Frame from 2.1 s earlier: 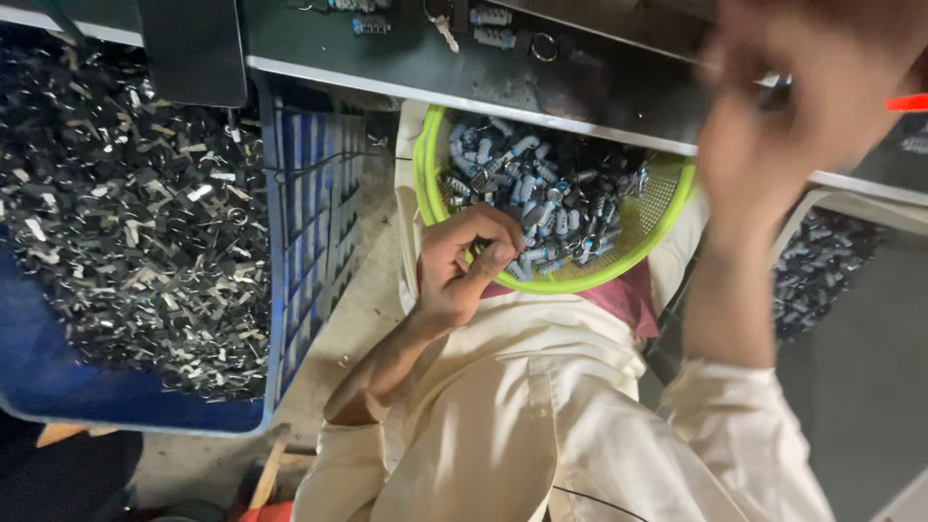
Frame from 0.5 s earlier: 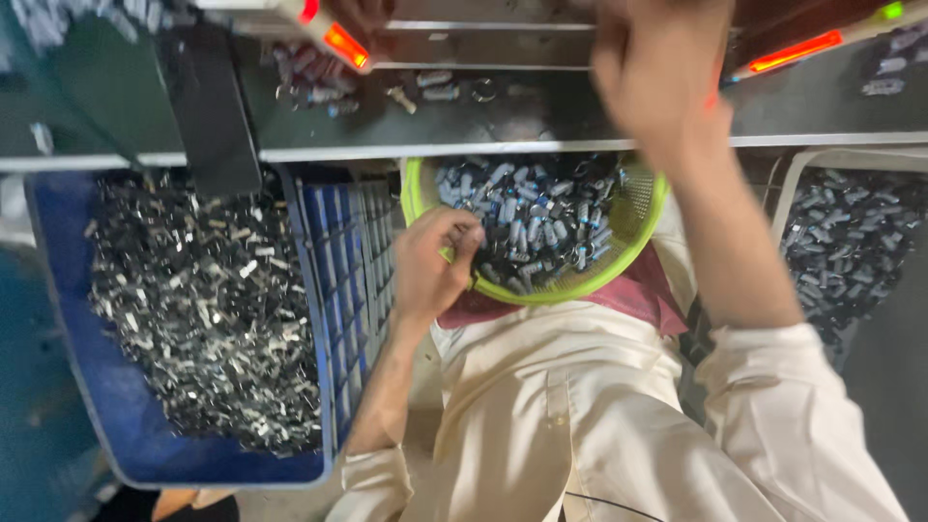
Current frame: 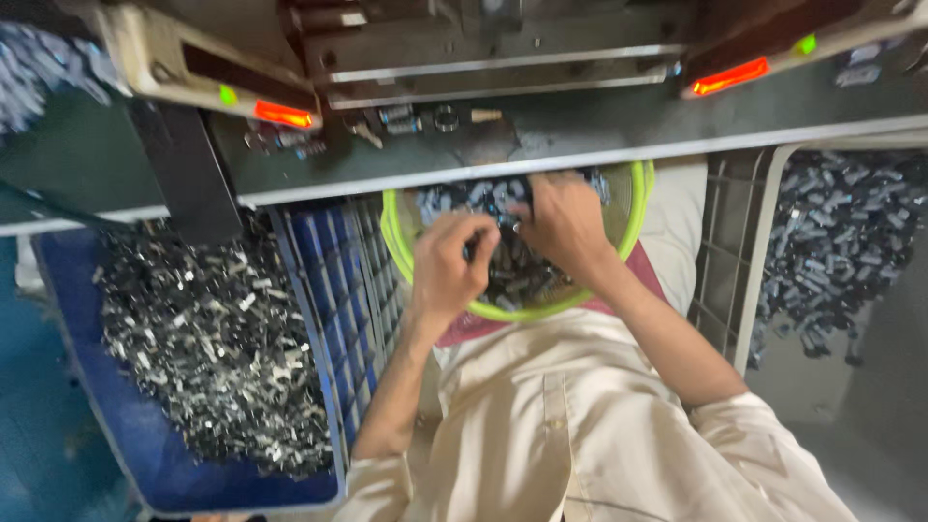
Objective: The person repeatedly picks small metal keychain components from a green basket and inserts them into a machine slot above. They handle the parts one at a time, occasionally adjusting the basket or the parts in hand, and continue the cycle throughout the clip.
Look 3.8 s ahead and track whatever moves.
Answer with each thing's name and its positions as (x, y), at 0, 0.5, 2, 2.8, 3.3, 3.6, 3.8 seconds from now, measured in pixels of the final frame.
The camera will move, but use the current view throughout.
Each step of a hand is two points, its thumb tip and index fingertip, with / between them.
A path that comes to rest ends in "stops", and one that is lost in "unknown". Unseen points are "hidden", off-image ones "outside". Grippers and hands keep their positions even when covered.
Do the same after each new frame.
bunch of black-headed keys: (473, 246) (494, 249) (471, 263) (475, 266) (471, 275) hidden hidden
left hand: (492, 236)/(488, 230) (513, 245)/(509, 237) (465, 256)/(469, 254) (492, 269)/(487, 259) (498, 276)/(489, 256) (536, 274)/(527, 238) (533, 274)/(527, 257)
right hand: (517, 209)/(531, 178) (530, 237)/(540, 217) (531, 81)/(510, 43) (518, 245)/(539, 226) unknown

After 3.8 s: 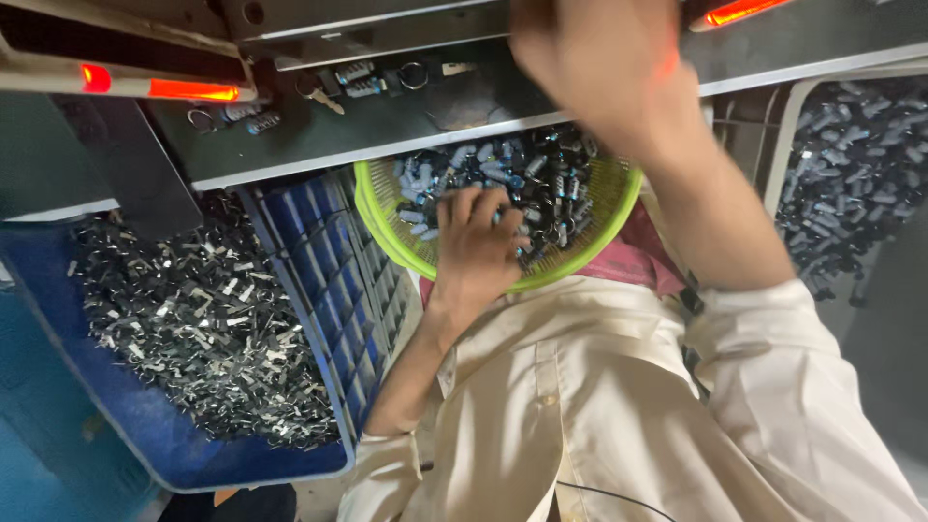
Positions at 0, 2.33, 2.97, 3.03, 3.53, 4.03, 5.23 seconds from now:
small metal lock cylinder: hidden hidden (508, 217) (514, 217) (598, 117) hidden hidden
bunch of black-headed keys: hidden (420, 236) (478, 229) (482, 230) (485, 219) (455, 261) (476, 236)
left hand: (526, 241)/(519, 223) (428, 231)/(412, 227) (493, 226)/(478, 202) (505, 239)/(484, 208) (497, 231)/(491, 208) (491, 242)/(492, 247) (495, 232)/(486, 221)

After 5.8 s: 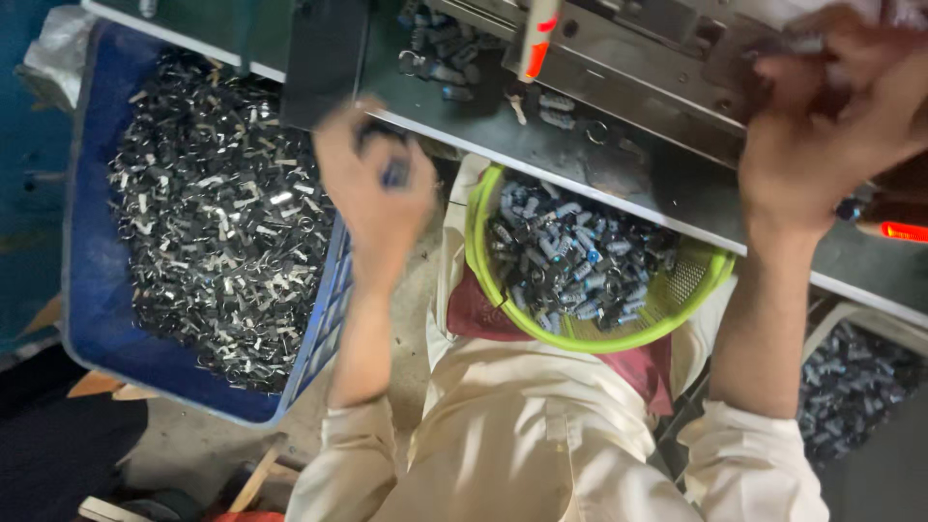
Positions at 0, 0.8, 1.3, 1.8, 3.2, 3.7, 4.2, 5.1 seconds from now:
black smartphone: (328, 51) (333, 3) (335, 2) (324, 44) (324, 58) stops
small metal lock cylinder: (796, 45) (759, 57) (757, 54) hidden hidden hidden hidden hidden
small metal lock cylinder: hidden hidden hidden hidden (590, 290) (712, 268) hidden hidden
bunch of black-headed keys: hidden hidden hidden hidden hidden (536, 265) (513, 256) (562, 281)
left hand: (420, 153)/(408, 158) (371, 30)/outside (369, 36)/outside (357, 54)/outside (571, 299)/(581, 280) (538, 269)/(550, 259) (514, 243)/(518, 241) (558, 274)/(575, 268)
right hand: (806, 64)/(849, 33) (783, 90)/(779, 90) (768, 101)/(859, 46) (585, 260)/(588, 239) (587, 299)/(605, 298) (706, 256)/(761, 273) unknown

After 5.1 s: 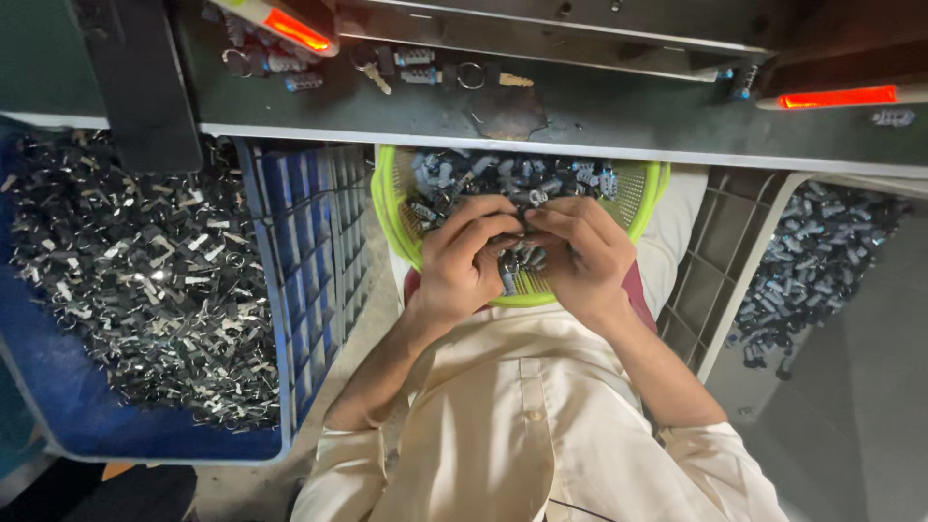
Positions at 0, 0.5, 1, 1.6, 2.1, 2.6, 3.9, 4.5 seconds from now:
small metal lock cylinder: (531, 225) (643, 130) hidden hidden hidden hidden hidden hidden
small metal lock cylinder: hidden hidden hidden (524, 226) (639, 150) hidden hidden hidden
bunch of black-headed keys: (503, 241) (466, 233) (431, 242) (487, 249) (446, 243) (453, 267) (475, 252) (483, 249)
left hand: (499, 234)/(510, 225) (473, 236)/(488, 205) (476, 240)/(448, 241) (492, 240)/(490, 226) (466, 238)/(457, 231) (425, 271)/(441, 255) (493, 260)/(483, 242) (496, 248)/(492, 228)
right hand: (553, 228)/(542, 217) (649, 126)/(675, 122) unknown

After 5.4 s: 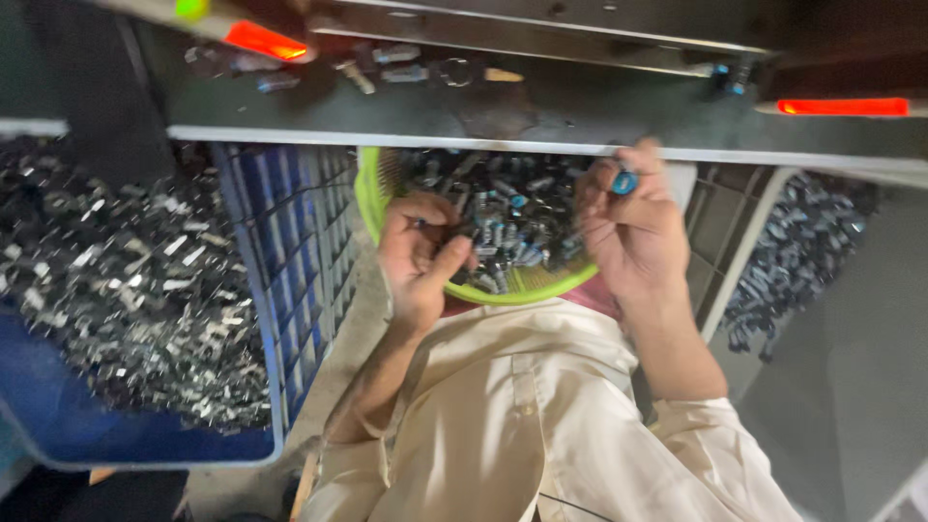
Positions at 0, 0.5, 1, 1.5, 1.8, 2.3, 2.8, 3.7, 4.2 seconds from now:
small metal lock cylinder: hidden hidden hidden (501, 246) (517, 241) (534, 239) (509, 296) hidden hidden
bunch of black-headed keys: (447, 235) (436, 249) (461, 240) (466, 256) (472, 262) hidden hidden hidden hidden
left hand: (463, 241)/(436, 217) (461, 245)/(436, 234) (477, 251)/(454, 238) (496, 255)/(487, 237) (496, 260)/(490, 247) (289, 282)/(284, 280) (490, 279)/(496, 286) (444, 235)/(443, 228) (476, 228)/(499, 206)
right hand: (607, 200)/(633, 154) outside/(710, 13) (623, 50)/(609, 40) (536, 245)/(526, 237) (519, 237)/(548, 227) (537, 242)/(547, 219) (508, 283)/(529, 272) (574, 105)/(598, 94) unknown

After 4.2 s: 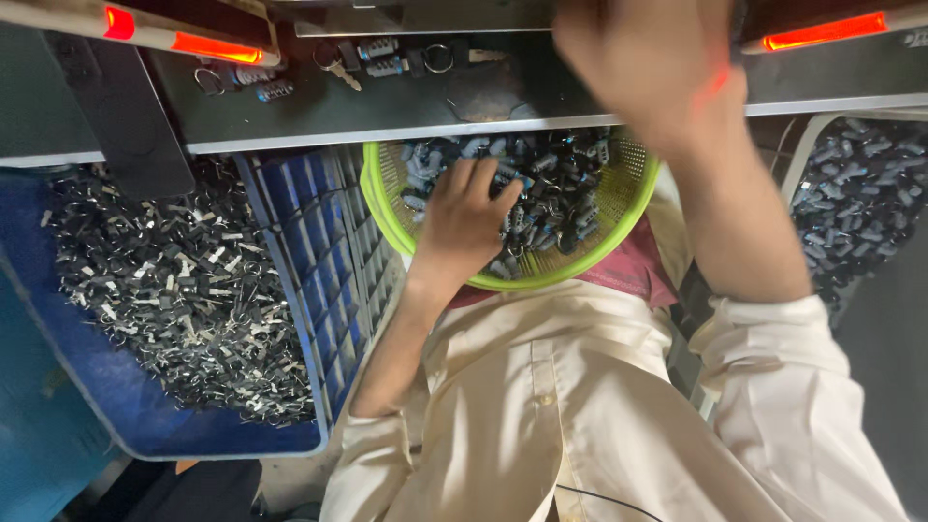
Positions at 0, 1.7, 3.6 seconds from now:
left hand: (489, 215)/(511, 191) (428, 269)/(466, 267) (468, 181)/(463, 175)

